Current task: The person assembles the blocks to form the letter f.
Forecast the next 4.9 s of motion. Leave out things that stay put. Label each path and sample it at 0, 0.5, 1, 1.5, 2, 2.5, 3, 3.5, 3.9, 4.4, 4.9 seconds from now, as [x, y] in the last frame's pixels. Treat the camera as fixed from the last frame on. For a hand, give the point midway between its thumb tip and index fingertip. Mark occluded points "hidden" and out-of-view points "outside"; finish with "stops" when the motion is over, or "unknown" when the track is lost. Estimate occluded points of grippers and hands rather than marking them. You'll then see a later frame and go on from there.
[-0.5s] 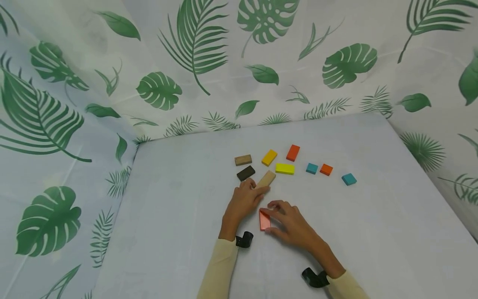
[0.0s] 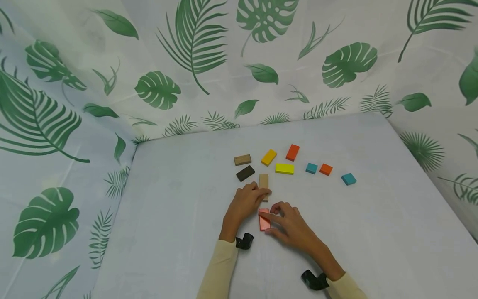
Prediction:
long tan wooden block: [264, 187] [264, 187] [262, 190] [261, 193] [261, 194] stops
left hand: [276, 193] [277, 187] [274, 191] [274, 195] [273, 195] [267, 196] stops

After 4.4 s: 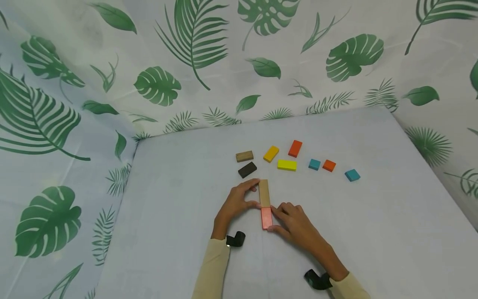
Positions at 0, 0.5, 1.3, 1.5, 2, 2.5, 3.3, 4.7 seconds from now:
golden yellow block: [271, 153] [271, 153] [271, 153] [271, 153] [271, 153] [271, 153] [269, 155] [262, 173]
bright lemon yellow block: [287, 165] [287, 165] [287, 165] [287, 165] [287, 165] [289, 159] [289, 146] [290, 146]
left hand: [268, 193] [269, 194] [269, 194] [270, 196] [279, 212] [280, 219] [278, 219] [277, 216]
right hand: [277, 219] [278, 219] [278, 219] [278, 218] [288, 186] [288, 170] [275, 155] [268, 171]

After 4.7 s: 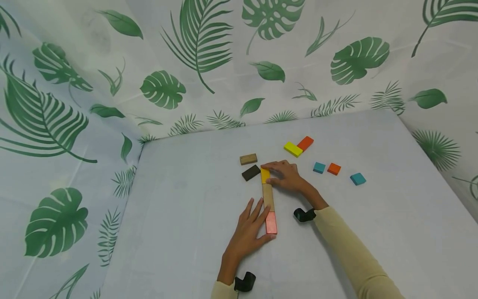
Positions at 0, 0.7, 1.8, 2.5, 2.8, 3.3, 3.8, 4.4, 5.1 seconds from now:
short light brown wooden block: [249, 159] [249, 159] [249, 159] [252, 155] [257, 151] [265, 151] [276, 161] [278, 170] [277, 170]
right hand: [272, 174] [271, 174] [271, 160] [264, 154] [268, 150] [274, 152] [284, 161] [283, 170] [279, 168]

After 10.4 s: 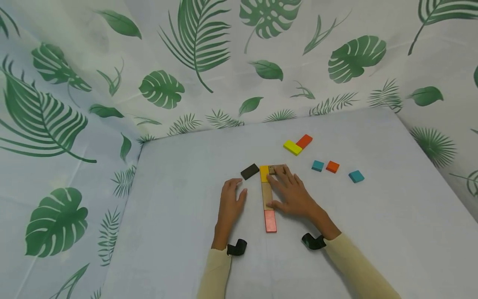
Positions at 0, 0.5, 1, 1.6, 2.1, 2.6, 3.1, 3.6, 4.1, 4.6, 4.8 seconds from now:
left hand: [253, 184] [257, 171] [258, 170] [258, 170] [259, 170] [259, 170] [259, 169] [258, 169] [258, 170] [259, 173] [258, 176]

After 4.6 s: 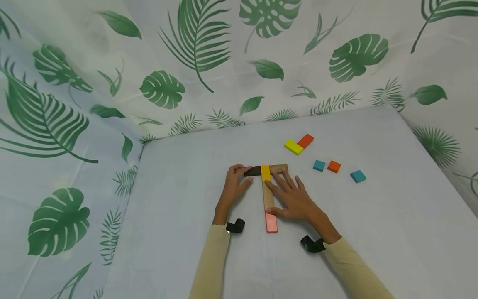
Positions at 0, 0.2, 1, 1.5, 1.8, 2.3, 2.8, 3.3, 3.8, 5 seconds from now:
bright lemon yellow block: [294, 147] [294, 147] [294, 147] [294, 147] [294, 147] [289, 147] [283, 150] [277, 152] [267, 155] [264, 158]
left hand: [260, 172] [259, 176] [269, 188] [272, 191] [273, 194] stops

